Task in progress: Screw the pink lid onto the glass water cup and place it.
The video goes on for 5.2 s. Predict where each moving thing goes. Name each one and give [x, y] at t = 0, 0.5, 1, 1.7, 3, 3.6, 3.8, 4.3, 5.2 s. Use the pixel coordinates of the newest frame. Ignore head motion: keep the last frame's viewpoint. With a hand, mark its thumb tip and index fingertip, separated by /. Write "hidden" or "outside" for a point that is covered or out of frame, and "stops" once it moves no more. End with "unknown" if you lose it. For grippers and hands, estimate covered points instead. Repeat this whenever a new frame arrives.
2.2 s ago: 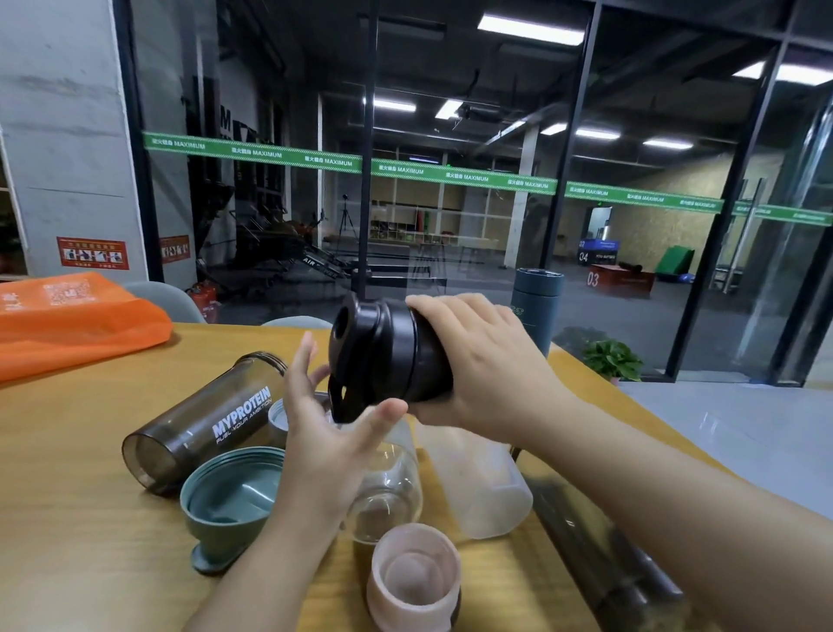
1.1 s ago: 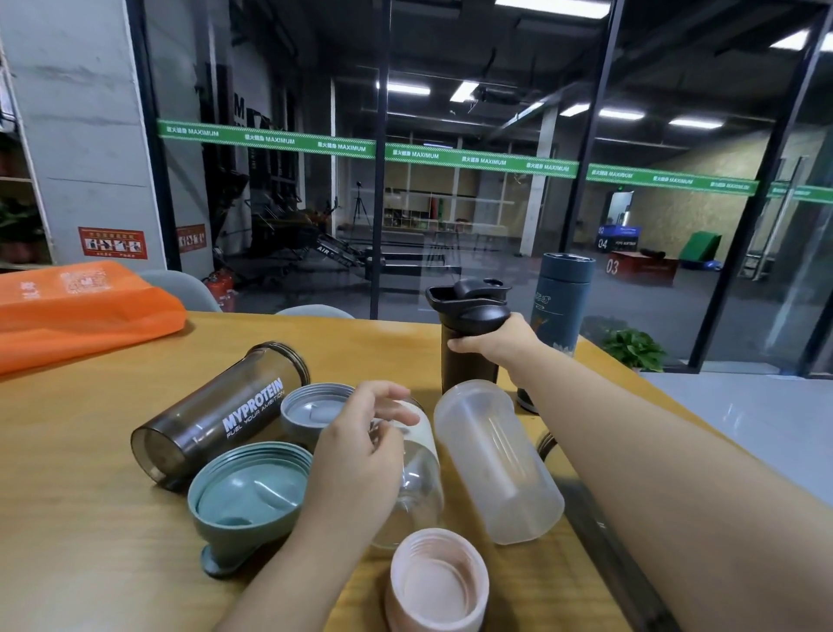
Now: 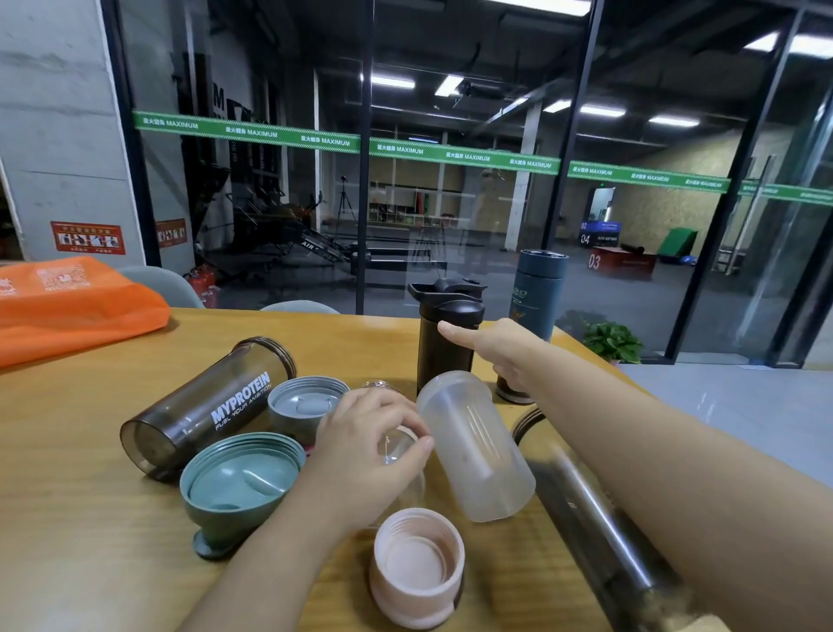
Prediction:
glass bottle with pale sleeve: [394, 450] [394, 450] [394, 450] [378, 453] [552, 339] [578, 377] [577, 388] [573, 424] [577, 414]
pink screw lid: [416, 567] [416, 567] [416, 567] [419, 564] [410, 415] [401, 399] [414, 401] [428, 427] [446, 413]
left hand: [434, 439]/[432, 441] [364, 391]/[378, 390] [334, 483]/[353, 477] [441, 565]/[382, 522] [443, 415]/[407, 388] [430, 400]/[417, 379] [443, 405]/[415, 369] [439, 413]/[441, 402] [486, 469]/[447, 365]
right hand: [438, 320]/[482, 331] [399, 404]/[420, 360] [330, 446]/[363, 403] [361, 455]/[390, 396] [586, 322]/[554, 337] [625, 353]/[586, 304] [627, 362]/[589, 312] [623, 408]/[582, 345] [624, 383]/[579, 347]

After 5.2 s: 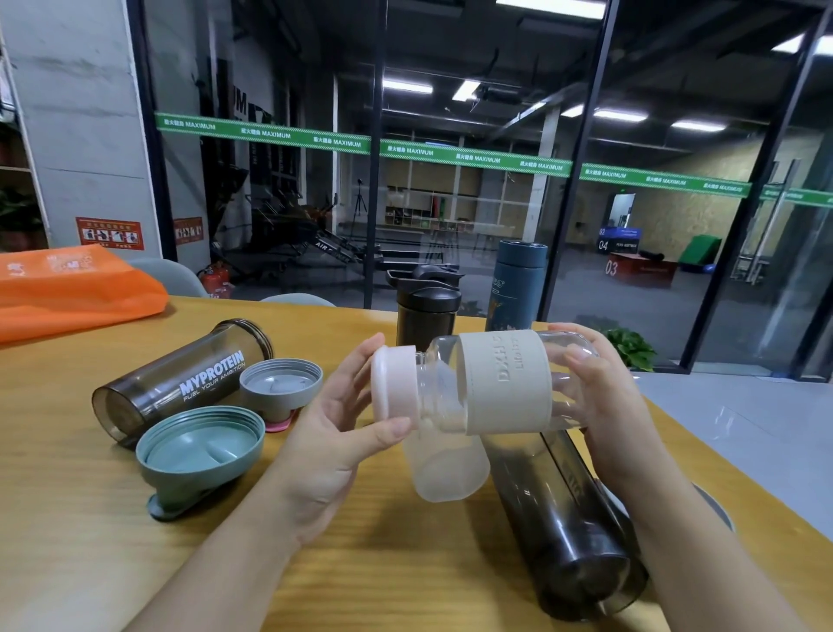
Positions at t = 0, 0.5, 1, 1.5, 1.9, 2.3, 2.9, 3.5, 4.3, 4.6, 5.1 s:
pink screw lid: [396, 388] [391, 397] [401, 395] [399, 400] [399, 400] [402, 399] [400, 401] [403, 403] [404, 409] [410, 403] [408, 404]
left hand: [417, 436]/[393, 338] [376, 376]/[385, 359] [397, 433]/[404, 348] [379, 399]/[372, 338] [377, 375]/[407, 401] [386, 404]/[402, 363] [363, 356]/[381, 364] [403, 426]/[402, 357] [410, 386]/[404, 421] [408, 445]/[408, 360] [365, 388]/[373, 336]

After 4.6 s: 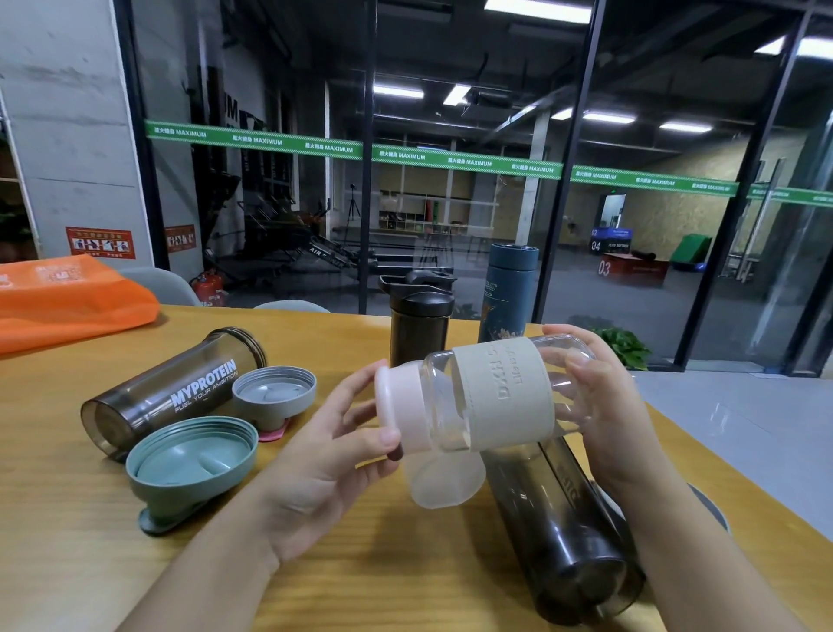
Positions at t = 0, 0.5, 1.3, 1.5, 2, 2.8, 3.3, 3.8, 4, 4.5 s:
glass bottle with pale sleeve: [501, 394] [501, 393] [503, 394] [504, 393] [500, 398] [496, 393] [427, 353] [388, 342] [413, 332] [539, 301]
pink screw lid: [404, 409] [403, 410] [405, 411] [405, 408] [401, 420] [394, 408] [342, 399] [321, 394] [345, 375] [516, 275]
left hand: [402, 453]/[402, 366] [358, 397]/[365, 343] [419, 479]/[404, 356] [416, 441]/[397, 343] [375, 389]/[435, 423] [401, 431]/[398, 370] [369, 394]/[369, 369] [364, 390]/[340, 364] [356, 383]/[328, 332] [398, 407]/[382, 366]
right hand: [563, 367]/[531, 333] [565, 369]/[533, 332] [568, 364]/[536, 335] [568, 362]/[539, 331] [565, 364]/[535, 334] [555, 363]/[530, 332] [460, 414]/[483, 278] [434, 400]/[396, 303] [447, 389]/[422, 296] [517, 340]/[559, 285]

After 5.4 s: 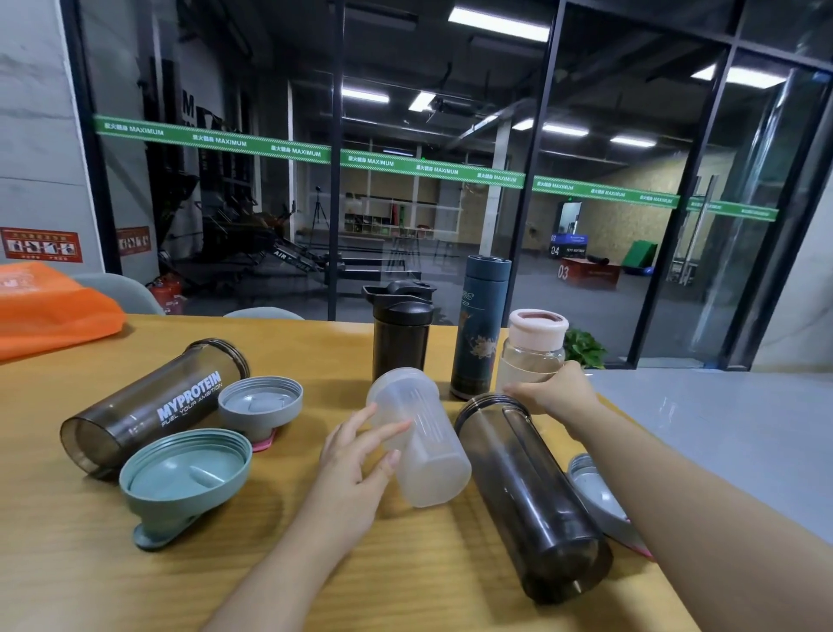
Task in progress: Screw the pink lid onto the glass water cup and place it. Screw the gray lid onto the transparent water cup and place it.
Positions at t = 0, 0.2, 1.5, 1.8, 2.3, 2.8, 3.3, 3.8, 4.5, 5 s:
glass bottle with pale sleeve: [528, 375] [528, 374] [546, 371] stops
smoky transparent shaker cup: [530, 495] [530, 495] [543, 506] [545, 510] [617, 473] [717, 416] [751, 394] [679, 343] [490, 354] [479, 391]
gray lid with pink cap: [605, 502] [605, 502] [605, 502] [605, 502] [605, 502] [605, 502] [612, 504] [505, 392] [365, 367] [360, 370]
left hand: [396, 445]/[417, 420] [397, 445]/[418, 419] [390, 456]/[394, 412] [415, 465]/[408, 409] [468, 492]/[482, 481] [576, 498]/[547, 486] [586, 492]/[553, 484] [521, 422]/[471, 369] [338, 336]/[339, 341] [400, 377]/[335, 320]
right hand: [507, 391]/[528, 381] [506, 386]/[528, 379] [469, 465]/[512, 403] [468, 478]/[517, 397] [522, 429]/[559, 358] [607, 430]/[637, 306] [641, 434]/[668, 311] [585, 400]/[645, 285] [466, 414]/[503, 322] [466, 440]/[456, 352]

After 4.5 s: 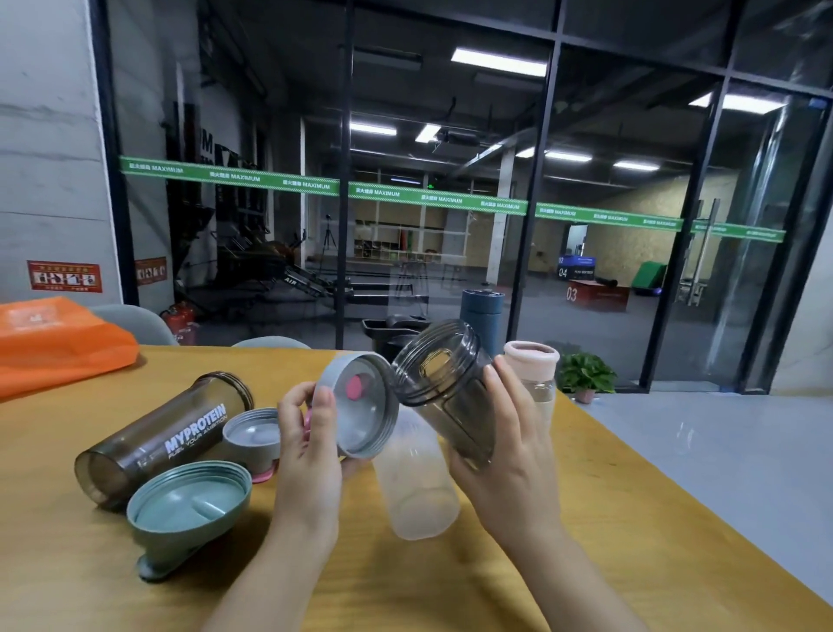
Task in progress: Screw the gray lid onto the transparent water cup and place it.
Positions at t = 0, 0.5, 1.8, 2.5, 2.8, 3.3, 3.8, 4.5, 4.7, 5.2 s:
smoky transparent shaker cup: [463, 396] [458, 422] [447, 416] [464, 434] [463, 431] [474, 435] [470, 435] [465, 435] stops
gray lid with pink cap: [355, 404] [352, 417] [336, 433] [371, 453] [360, 448] [362, 455] [361, 450] [353, 448] [356, 451] [362, 453]
left hand: [330, 375]/[332, 379] [387, 414]/[330, 358] [378, 451]/[332, 373] [404, 485]/[357, 365] [394, 473]/[322, 360] [391, 476]/[340, 359] [383, 458]/[339, 369] [378, 456]/[339, 372] [373, 467]/[338, 368] [376, 455]/[334, 356]
right hand: [456, 447]/[486, 359] [457, 473]/[443, 388] [448, 461]/[447, 382] [522, 400]/[490, 418] [522, 417]/[501, 387] [511, 413]/[508, 393] [506, 422]/[511, 387] [516, 426]/[511, 387] [499, 413]/[505, 394] [502, 421]/[500, 401]

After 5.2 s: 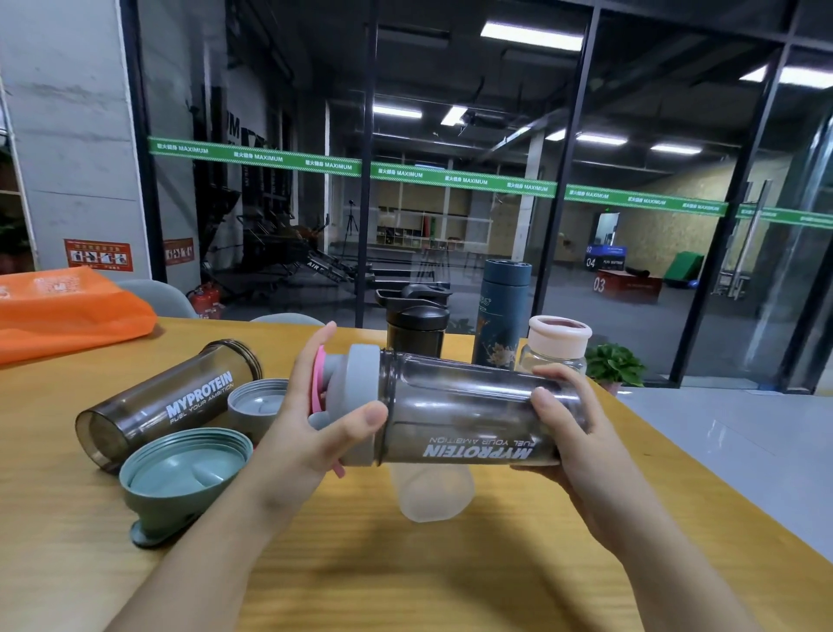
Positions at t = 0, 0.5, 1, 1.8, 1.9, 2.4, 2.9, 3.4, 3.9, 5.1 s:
smoky transparent shaker cup: [479, 410] [479, 408] [485, 417] [470, 400] [470, 399] [473, 415] [470, 420] [456, 404] stops
gray lid with pink cap: [353, 404] [347, 406] [354, 413] [345, 396] [346, 397] [356, 398] [354, 399] [334, 393] [343, 393] [336, 391]
left hand: [381, 422]/[338, 313] [370, 409]/[347, 324] [380, 417]/[357, 332] [385, 416]/[352, 346] [385, 414]/[353, 348] [381, 438]/[352, 337] [381, 414]/[362, 347] [353, 392]/[367, 376] [372, 412]/[367, 354] [356, 389]/[377, 381]
right hand: [528, 394]/[525, 373] [533, 422]/[532, 342] [541, 417]/[529, 376] [558, 425]/[529, 348] [553, 417]/[527, 347] [549, 385]/[506, 412] [547, 383]/[500, 406] [511, 451]/[521, 355] [532, 413]/[508, 407] [533, 420]/[518, 382]

